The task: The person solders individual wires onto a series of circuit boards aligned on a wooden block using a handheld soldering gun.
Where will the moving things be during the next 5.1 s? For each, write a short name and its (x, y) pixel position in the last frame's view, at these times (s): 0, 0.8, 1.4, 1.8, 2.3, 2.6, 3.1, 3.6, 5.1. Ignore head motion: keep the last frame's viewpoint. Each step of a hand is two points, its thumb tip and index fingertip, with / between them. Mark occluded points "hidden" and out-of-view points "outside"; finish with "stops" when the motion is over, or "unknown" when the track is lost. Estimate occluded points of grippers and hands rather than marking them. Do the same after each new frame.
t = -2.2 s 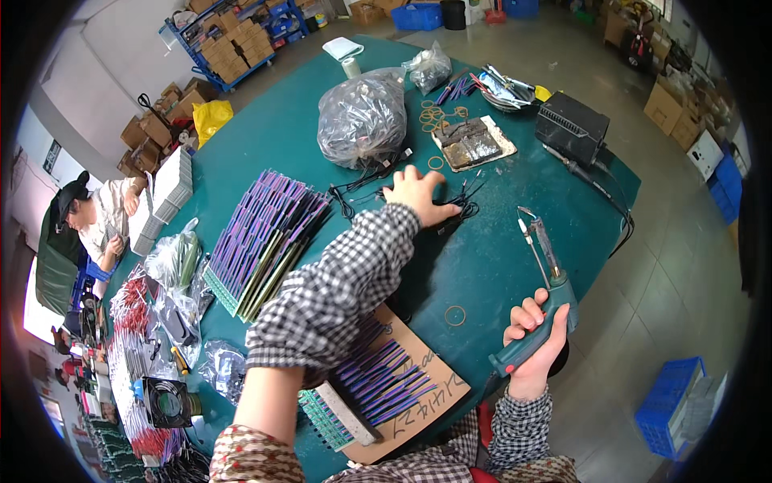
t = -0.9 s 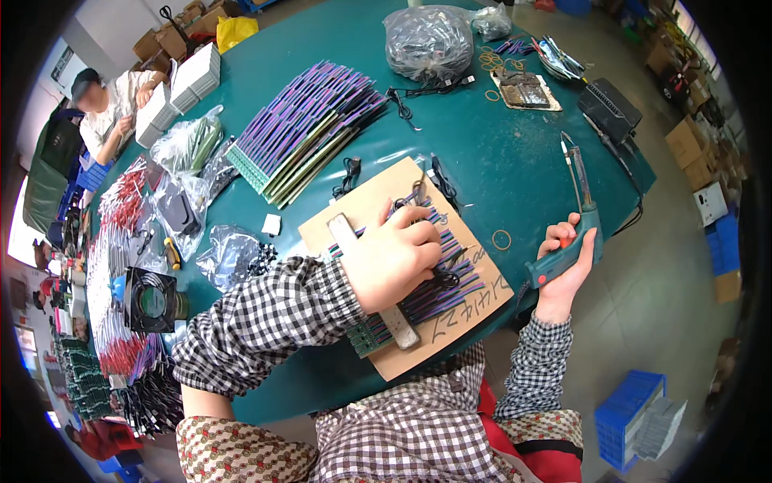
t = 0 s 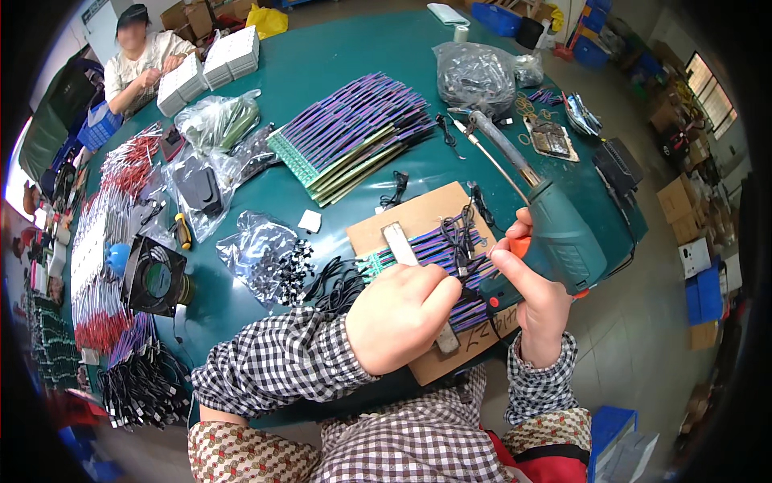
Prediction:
teal soldering gun: (555, 229) (519, 261) (505, 271) (507, 275) (508, 307) (503, 314) (530, 341) (517, 364) (505, 380)
black USB cable: (452, 302) (386, 375) (398, 341) (416, 353) (417, 353) (379, 354) (352, 317) (365, 303) (366, 304)
left hand: (441, 304)/(447, 293) (440, 313)/(440, 306) (429, 327)/(425, 321) (434, 325)/(428, 320) (438, 351)/(431, 346) (416, 361)/(413, 355) (373, 323)/(368, 315) (379, 309)/(373, 303) (376, 312)/(371, 304)
right hand: (496, 255)/(519, 209) (456, 298)/(477, 250) (448, 311)/(467, 265) (449, 306)/(470, 265) (452, 343)/(469, 302) (454, 352)/(466, 314) (516, 368)/(500, 348) (495, 384)/(484, 373) (465, 408)/(474, 389)

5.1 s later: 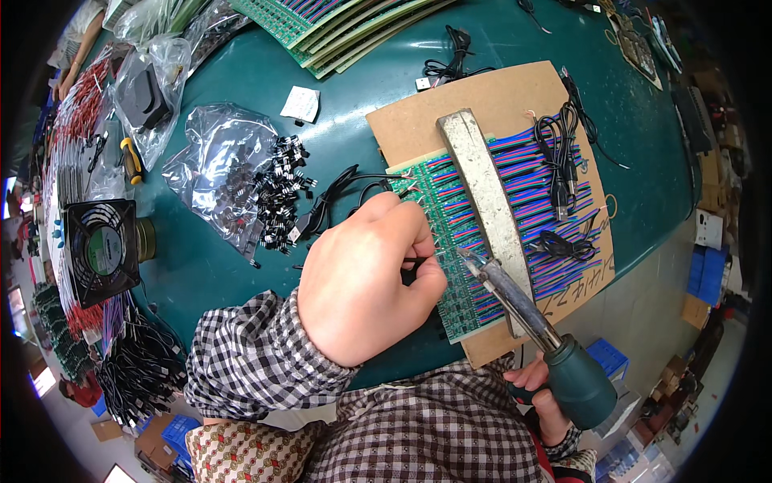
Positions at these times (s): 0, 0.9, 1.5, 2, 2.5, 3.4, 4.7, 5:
teal soldering gun: (569, 368) (573, 375) (564, 377) (558, 378) (562, 379) (662, 317) (628, 302) (629, 302)
black USB cable: (410, 268) (407, 278) hidden hidden (412, 284) (350, 281) stops
black USB cable: (563, 246) (563, 246) (563, 246) (563, 246) (563, 246) (595, 330) (488, 370) (486, 377)
right hand: (518, 399)/(529, 366) (538, 404)/(526, 371) (517, 405)/(520, 383) (503, 404)/(518, 381) (525, 406)/(523, 382) (645, 322)/(647, 281) (522, 346)/(581, 274) (529, 334)/(580, 269)

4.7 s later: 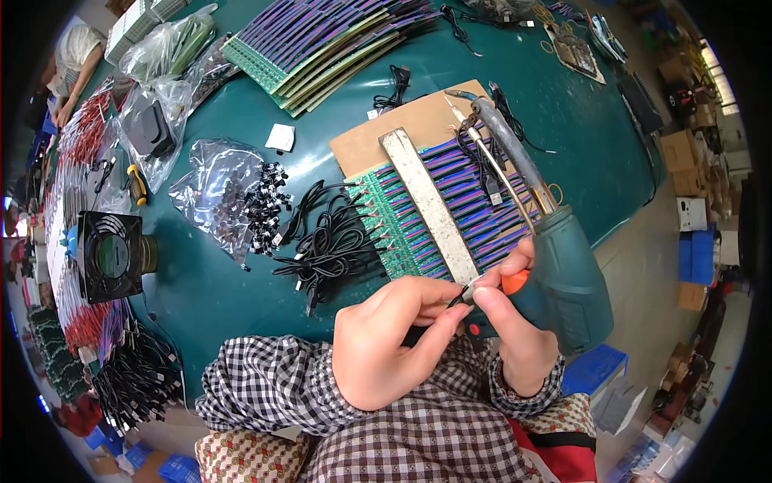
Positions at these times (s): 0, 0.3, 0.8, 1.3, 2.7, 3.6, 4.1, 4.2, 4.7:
teal soldering gun: (562, 254) (565, 255) (563, 256) (559, 281) (538, 351) (529, 349) (538, 348) stops
black USB cable: (434, 321) (433, 329) (455, 342) (436, 365) (381, 278) (383, 274) (383, 274) (381, 276) (379, 280)
left hand: (458, 310)/(452, 290) (457, 314)/(448, 290) (453, 310)/(456, 302) (456, 322)/(458, 312) (392, 265)/(383, 262) stops
right hand: (471, 309)/(509, 238) (476, 299)/(510, 235) (480, 301)/(502, 241) (473, 323)/(495, 269) (495, 383)/(500, 354) (482, 382)/(492, 351) (492, 385)/(501, 347) (501, 377)/(497, 350) (504, 379)/(501, 350)

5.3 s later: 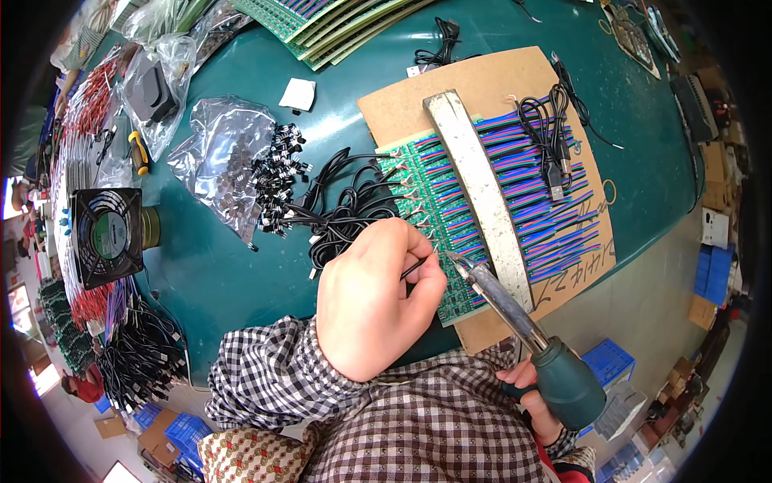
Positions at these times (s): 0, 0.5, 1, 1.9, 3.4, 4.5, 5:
teal soldering gun: (560, 371) (560, 373) (574, 370) (619, 334) (651, 287) (691, 253) (651, 312)
black USB cable: (410, 272) (411, 271) (410, 272) (351, 258) hidden hidden hidden
black USB cable: (543, 142) (543, 142) (543, 142) (543, 142) (504, 144) (629, 278) (572, 304)
left hand: (426, 260)/(419, 255) (430, 263)/(416, 257) (430, 263)/(416, 257) (406, 299)/(430, 247) (477, 113)/(485, 96) (632, 290)/(637, 275) (475, 274)/(454, 219)
right hand: (507, 399)/(521, 362) (507, 401)/(519, 371) (535, 400)/(527, 377) (601, 369)/(584, 317) (656, 297)/(636, 267) (658, 279)/(661, 227) (555, 330)/(607, 273)

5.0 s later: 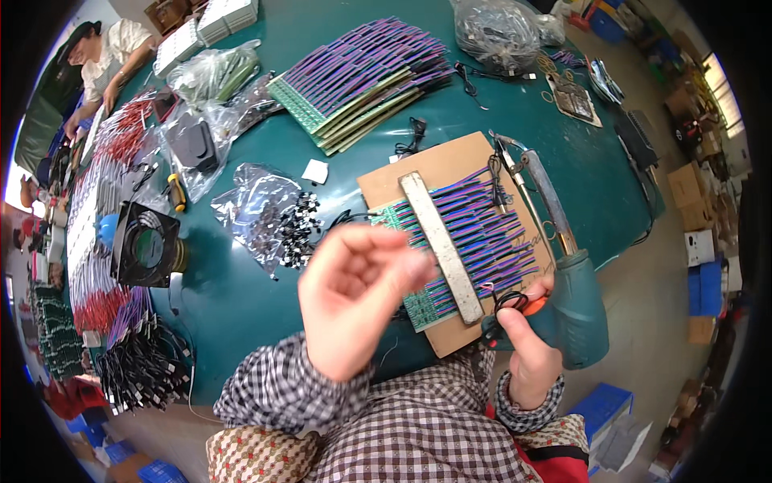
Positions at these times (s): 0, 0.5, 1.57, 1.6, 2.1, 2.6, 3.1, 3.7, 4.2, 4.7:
teal soldering gun: (575, 292) (583, 286) (566, 276) (562, 284) (556, 295) (544, 286) (553, 304) (544, 361) (527, 373) (524, 374)
black USB cable: (511, 304) (465, 344) (434, 350) (434, 352) (427, 355) (420, 353) (381, 316) (393, 312) stops
left hand: (419, 262)/(406, 235) (455, 319)/(463, 312) (464, 334)/(458, 328) (464, 334)/(459, 328) (467, 341)/(464, 332) (458, 345)/(455, 335) (405, 300)/(400, 297) (404, 297)/(395, 293) stops
right hand: (498, 320)/(529, 273) (506, 317)/(522, 280) (495, 325)/(522, 274) (491, 326)/(518, 279) (491, 337)/(510, 295) (480, 333)/(498, 287) (497, 342)/(514, 296) (513, 381)/(508, 363) (485, 403)/(492, 381) (481, 402)/(490, 375)

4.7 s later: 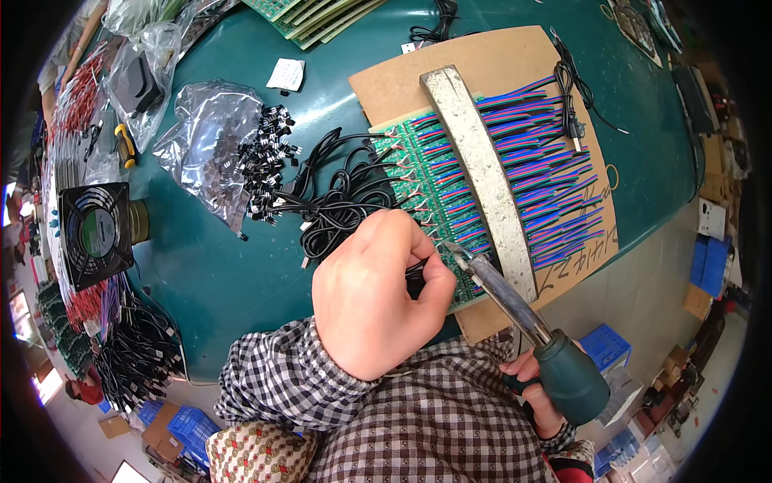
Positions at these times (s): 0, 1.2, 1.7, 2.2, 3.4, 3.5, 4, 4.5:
teal soldering gun: (562, 365) (566, 369) (560, 370) (567, 372) (660, 286) (667, 284) (674, 248) (639, 269)
black USB cable: (415, 278) (403, 279) (405, 278) hidden hidden hidden (345, 242) (345, 242)
black USB cable: (567, 97) (567, 97) (567, 97) (567, 97) (543, 101) (590, 152) (521, 333) (490, 342)
right hand: (510, 394)/(523, 356) (513, 398)/(522, 370) (502, 401)/(520, 360) (509, 402)/(522, 372) (661, 297)/(646, 266) (665, 297)/(650, 259) (579, 287)/(624, 203) (526, 302)/(571, 228)

